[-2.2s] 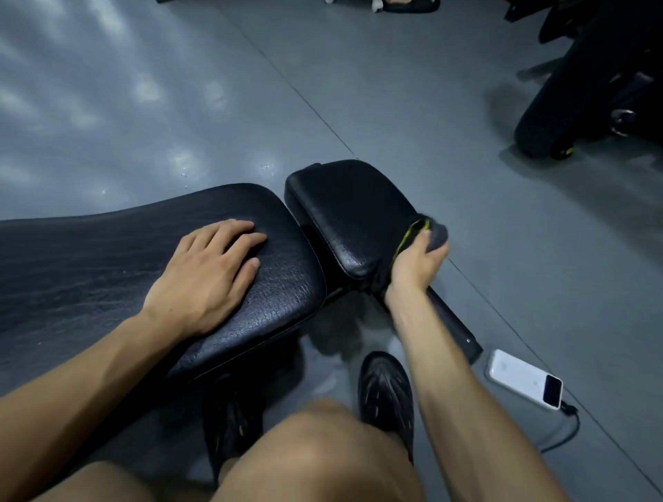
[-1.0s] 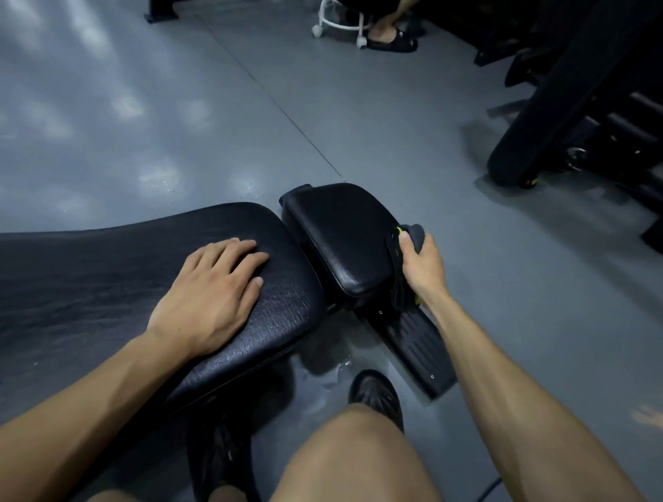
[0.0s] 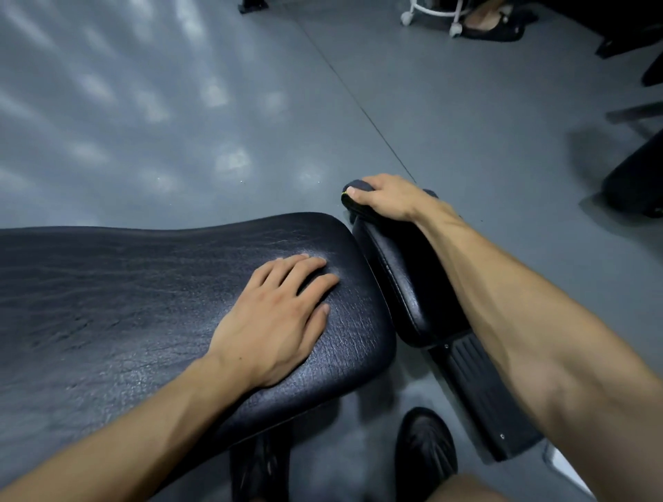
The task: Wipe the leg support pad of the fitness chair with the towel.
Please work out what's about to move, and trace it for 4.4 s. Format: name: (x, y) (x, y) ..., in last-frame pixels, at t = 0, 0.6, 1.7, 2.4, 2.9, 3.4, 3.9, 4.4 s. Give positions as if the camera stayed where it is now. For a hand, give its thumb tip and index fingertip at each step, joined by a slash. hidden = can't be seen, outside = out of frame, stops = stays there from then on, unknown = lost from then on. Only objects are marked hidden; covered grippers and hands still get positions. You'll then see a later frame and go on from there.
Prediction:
gray and yellow towel: (363, 201) (351, 218) (386, 261) (412, 293) (579, 385) (458, 330) (493, 314) (445, 318)
right hand: (347, 191)/(358, 205) (332, 208)/(364, 220) (372, 250)/(409, 273) (381, 295)/(420, 318) (627, 332)/(601, 360) (531, 315)/(500, 308) (468, 308)/(519, 301) (395, 336)/(420, 286)

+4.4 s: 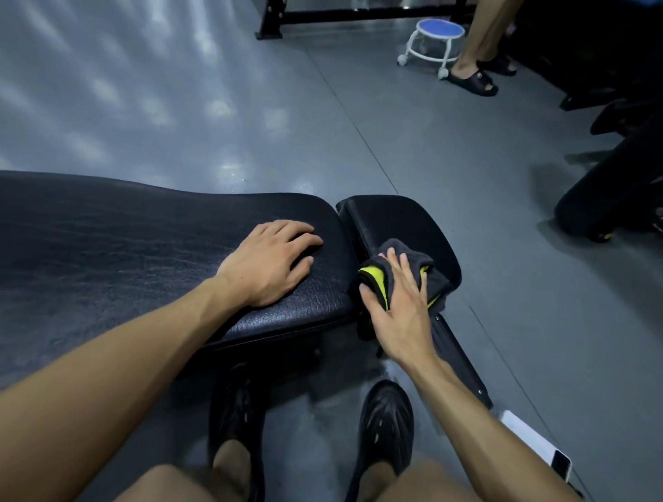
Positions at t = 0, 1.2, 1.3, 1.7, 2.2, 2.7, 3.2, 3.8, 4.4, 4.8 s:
gray and yellow towel: (402, 273) (339, 295) (348, 294) (347, 246) (306, 195) (191, 199) (90, 195) (188, 205) (193, 189) outside
left hand: (310, 258)/(317, 242) (229, 303)/(231, 275) (230, 303)/(231, 275) (231, 302)/(233, 273) (229, 302)/(232, 272) (220, 307)/(231, 282) outside outside outside outside
right hand: (362, 284)/(386, 250) (305, 333)/(304, 281) (327, 318)/(327, 271) (323, 255)/(337, 221) (287, 181)/(306, 200) (159, 182)/(189, 194) (53, 175)/(91, 178) (154, 199)/(192, 204) (178, 185)/(203, 190) outside

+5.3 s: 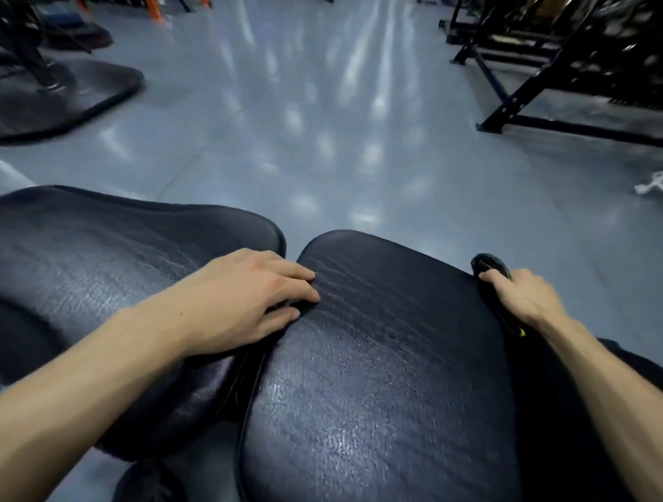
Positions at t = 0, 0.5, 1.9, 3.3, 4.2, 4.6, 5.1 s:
gray and yellow towel: (494, 285) (310, 234) (247, 352) (247, 216) (69, 185) (6, 178) outside
left hand: (305, 311)/(325, 299) (223, 280)/(247, 277) (162, 289)/(188, 298) (71, 256)/(111, 255) outside outside outside
right hand: (483, 273)/(499, 297) (300, 231)/(322, 241) (216, 381)/(240, 388) (230, 189)/(243, 213) (49, 182)/(86, 198) outside/(29, 195) outside

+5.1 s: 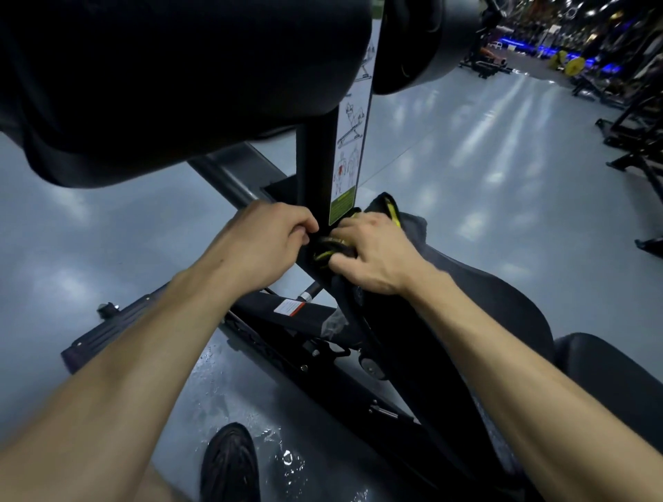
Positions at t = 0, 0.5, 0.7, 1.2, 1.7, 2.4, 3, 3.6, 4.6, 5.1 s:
gray and yellow towel: (373, 236) (335, 290) (335, 309) (395, 378) (438, 427) outside outside outside outside outside
left hand: (301, 223)/(319, 224) (280, 240)/(301, 242) (279, 242)/(300, 243) (300, 265)/(324, 268) (320, 268)/(346, 269) (416, 310)/(446, 318) (413, 359)/(447, 371) (389, 367)/(423, 375) outside outside
right hand: (330, 254)/(348, 256) (313, 327)/(334, 325) (318, 363)/(337, 339) (378, 461)/(386, 426) outside/(432, 486) outside outside outside outside outside

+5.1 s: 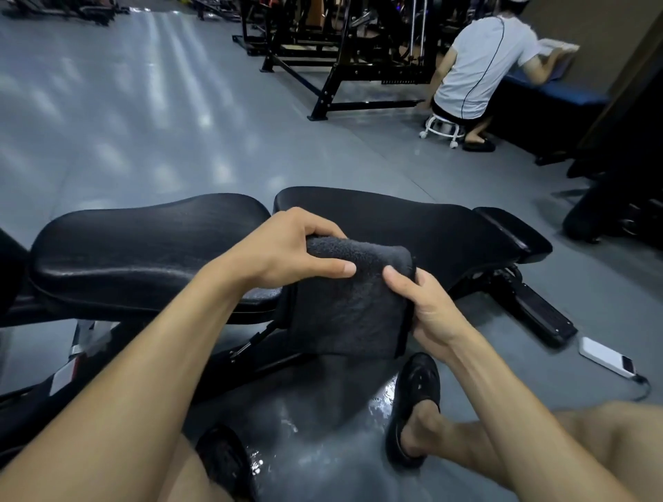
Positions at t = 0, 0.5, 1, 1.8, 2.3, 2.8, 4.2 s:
gray and yellow towel: (350, 298) (364, 323) (372, 277) (348, 285) (354, 285) (351, 328) (401, 275)
left hand: (354, 268)/(353, 258) (359, 273)/(358, 266) (324, 239)/(328, 240) (297, 252)/(302, 252) (314, 246)/(320, 248) (344, 259)/(351, 259) (363, 258)/(373, 262)
right hand: (380, 270)/(366, 264) (385, 304)/(370, 293) (333, 307)/(357, 286) (313, 303)/(317, 247) (317, 284)/(341, 255) (377, 304)/(375, 312) (408, 251)/(414, 229)

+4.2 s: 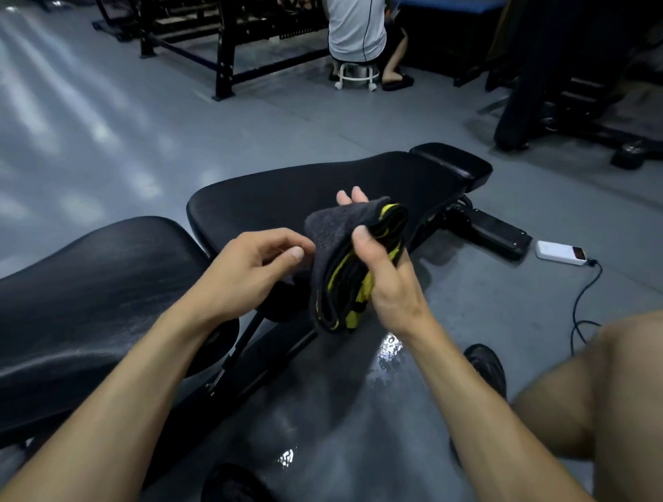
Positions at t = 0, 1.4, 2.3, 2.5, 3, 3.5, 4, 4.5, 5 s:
gray and yellow towel: (350, 259) (357, 278) (423, 224) (413, 230) (412, 227) (417, 220) (417, 243) (435, 203) (451, 198)
left hand: (302, 252)/(315, 254) (280, 252)/(300, 246) (347, 236)/(356, 228) (358, 225)/(362, 218) (364, 224)/(363, 221) (376, 212)/(374, 214) (396, 218)/(394, 212) (402, 210)/(408, 200) (425, 190)/(422, 186)
right hand: (348, 232)/(349, 200) (350, 252)/(391, 273) (412, 205)/(426, 216) (403, 216)/(421, 224) (399, 218)/(434, 218) (410, 206)/(440, 214) (406, 225)/(433, 225) (431, 184)/(453, 208) (452, 179)/(466, 199)

